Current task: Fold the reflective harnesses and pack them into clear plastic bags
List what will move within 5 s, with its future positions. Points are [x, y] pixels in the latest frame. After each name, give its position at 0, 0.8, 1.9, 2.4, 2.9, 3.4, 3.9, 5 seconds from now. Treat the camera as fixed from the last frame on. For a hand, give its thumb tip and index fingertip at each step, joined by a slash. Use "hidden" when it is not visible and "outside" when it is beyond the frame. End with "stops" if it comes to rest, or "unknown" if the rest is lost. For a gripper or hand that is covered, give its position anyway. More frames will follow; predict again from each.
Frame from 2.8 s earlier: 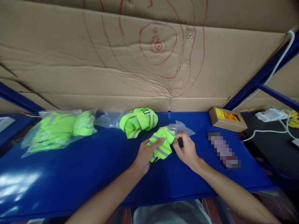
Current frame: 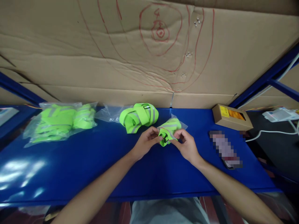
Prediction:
neon green reflective harness: [169, 131] [167, 129] [167, 127] [166, 146] [166, 148] [165, 151] [165, 155] [171, 174]
clear plastic zip bag: [171, 129] [168, 129] [167, 127] [167, 146] [166, 147] [165, 150] [165, 154] [170, 172]
left hand: [164, 138]/[160, 135] [167, 140]/[158, 141] [163, 140]/[160, 126] [157, 138]/[160, 136] [156, 133]/[157, 129] [156, 131]/[153, 134] [161, 137]/[161, 136] [172, 158]/[171, 153]
right hand: [170, 139]/[174, 138] [170, 140]/[171, 140] [183, 132]/[183, 130] [184, 142]/[185, 134] [183, 134]/[183, 134] [181, 135]/[183, 139] [177, 139]/[173, 135] [178, 154]/[180, 154]

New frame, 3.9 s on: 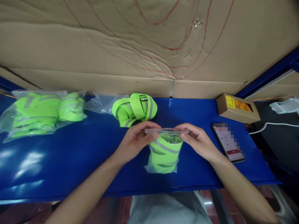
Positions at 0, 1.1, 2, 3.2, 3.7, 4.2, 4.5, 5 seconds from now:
neon green reflective harness: [165, 153] [171, 175] [172, 183] [171, 177] [171, 171] [171, 171] [170, 168] [168, 158]
clear plastic zip bag: [164, 151] [170, 172] [171, 182] [170, 175] [170, 169] [170, 169] [169, 166] [167, 156]
left hand: [159, 132]/[159, 131] [173, 156]/[172, 150] [177, 158]/[174, 156] [174, 148]/[172, 148] [171, 143]/[168, 145] [170, 143]/[168, 144] [169, 141]/[166, 142] [162, 131]/[160, 133]
right hand: [179, 134]/[174, 130] [179, 152]/[181, 152] [172, 152]/[177, 152] [173, 146]/[177, 147] [179, 139]/[179, 141] [183, 135]/[183, 135] [182, 138]/[183, 139] [181, 138]/[184, 139]

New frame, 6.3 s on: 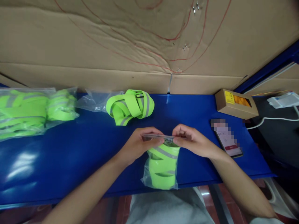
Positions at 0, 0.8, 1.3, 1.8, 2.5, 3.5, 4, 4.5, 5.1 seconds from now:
left hand: [165, 140]/[164, 138] [164, 135]/[162, 137] [165, 137]/[163, 138] [167, 138]/[164, 139] [165, 136]/[163, 138] [163, 134]/[164, 134] [161, 132]/[160, 132] [161, 133]/[158, 134] [164, 135]/[161, 139]
right hand: [172, 140]/[175, 140] [174, 137]/[174, 139] [172, 139]/[172, 139] [172, 138]/[173, 141] [172, 138]/[172, 138] [170, 133]/[171, 137] [171, 134]/[169, 135] [170, 133]/[170, 135] [167, 136]/[168, 138]

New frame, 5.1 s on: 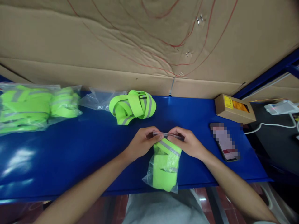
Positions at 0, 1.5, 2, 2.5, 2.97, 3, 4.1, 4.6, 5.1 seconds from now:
neon green reflective harness: [166, 165] [164, 163] [163, 161] [164, 160] [161, 155] [161, 155] [158, 129] [168, 120] [168, 117]
clear plastic zip bag: [164, 163] [163, 161] [163, 159] [164, 159] [160, 152] [160, 153] [156, 126] [166, 116] [168, 116]
left hand: [165, 136]/[162, 139] [163, 132]/[162, 139] [162, 130]/[161, 137] [162, 130]/[161, 137] [161, 129]/[163, 130] [161, 129]/[162, 131] [160, 130]/[158, 119] [165, 138]/[166, 121] [167, 141]/[164, 121]
right hand: [168, 137]/[168, 139] [170, 136]/[174, 141] [226, 138]/[225, 129] [205, 136]/[208, 121] [172, 131]/[172, 137] [172, 131]/[172, 136] [169, 141]/[166, 127] [181, 127]/[175, 123] [168, 144]/[175, 120]

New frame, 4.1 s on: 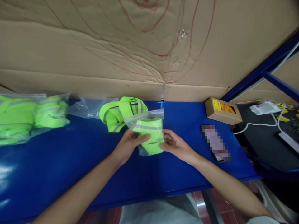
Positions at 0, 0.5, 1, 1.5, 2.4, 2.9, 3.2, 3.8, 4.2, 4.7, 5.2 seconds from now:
neon green reflective harness: [150, 135] [159, 126] [160, 122] [163, 130] [160, 130] [160, 130] [160, 130] [159, 127] [167, 119] [164, 116] [164, 116]
clear plastic zip bag: [149, 131] [158, 122] [160, 121] [163, 129] [160, 128] [160, 128] [160, 128] [159, 126] [166, 119] [164, 116] [164, 116]
left hand: [152, 136]/[150, 124] [156, 144]/[158, 126] [160, 146]/[156, 127] [157, 140]/[153, 125] [158, 140]/[157, 129] [159, 140]/[157, 129] [159, 140]/[157, 129] [153, 131]/[156, 126] [146, 129]/[147, 126] [122, 116]/[122, 115] [106, 107]/[96, 97]
right hand: [161, 146]/[159, 132] [172, 131]/[166, 127] [161, 149]/[166, 125] [172, 132]/[167, 127] [169, 131]/[165, 130] [168, 131]/[164, 129] [169, 132]/[164, 130] [169, 132]/[166, 125] [175, 122]/[174, 117] [170, 131]/[170, 120] [184, 120]/[183, 114]

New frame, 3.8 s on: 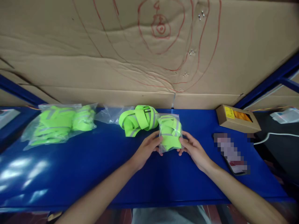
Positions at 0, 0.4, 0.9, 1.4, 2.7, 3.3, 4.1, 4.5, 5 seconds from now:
neon green reflective harness: [170, 133] [177, 126] [174, 123] [174, 123] [174, 123] [174, 123] [170, 119] [93, 109] [76, 110]
clear plastic zip bag: [170, 132] [176, 126] [174, 123] [174, 123] [174, 123] [174, 123] [171, 118] [93, 109] [76, 110]
neon green reflective harness: [139, 119] [139, 119] [139, 119] [139, 119] [149, 127] [157, 160] [161, 178] [162, 163] [160, 158]
left hand: [164, 137]/[166, 132] [158, 135]/[159, 132] [138, 122]/[138, 121] [125, 114]/[118, 106] [139, 129]/[143, 124] [144, 139]/[153, 133] [177, 141]/[162, 113] [99, 119]/[81, 103] [92, 112]/[77, 103]
right hand: [179, 138]/[176, 132] [185, 129]/[184, 124] [181, 138]/[180, 126] [194, 127]/[193, 122] [182, 136]/[181, 126] [179, 139]/[178, 126] [178, 159]/[166, 156] [164, 182]/[152, 177] [167, 175]/[154, 170]

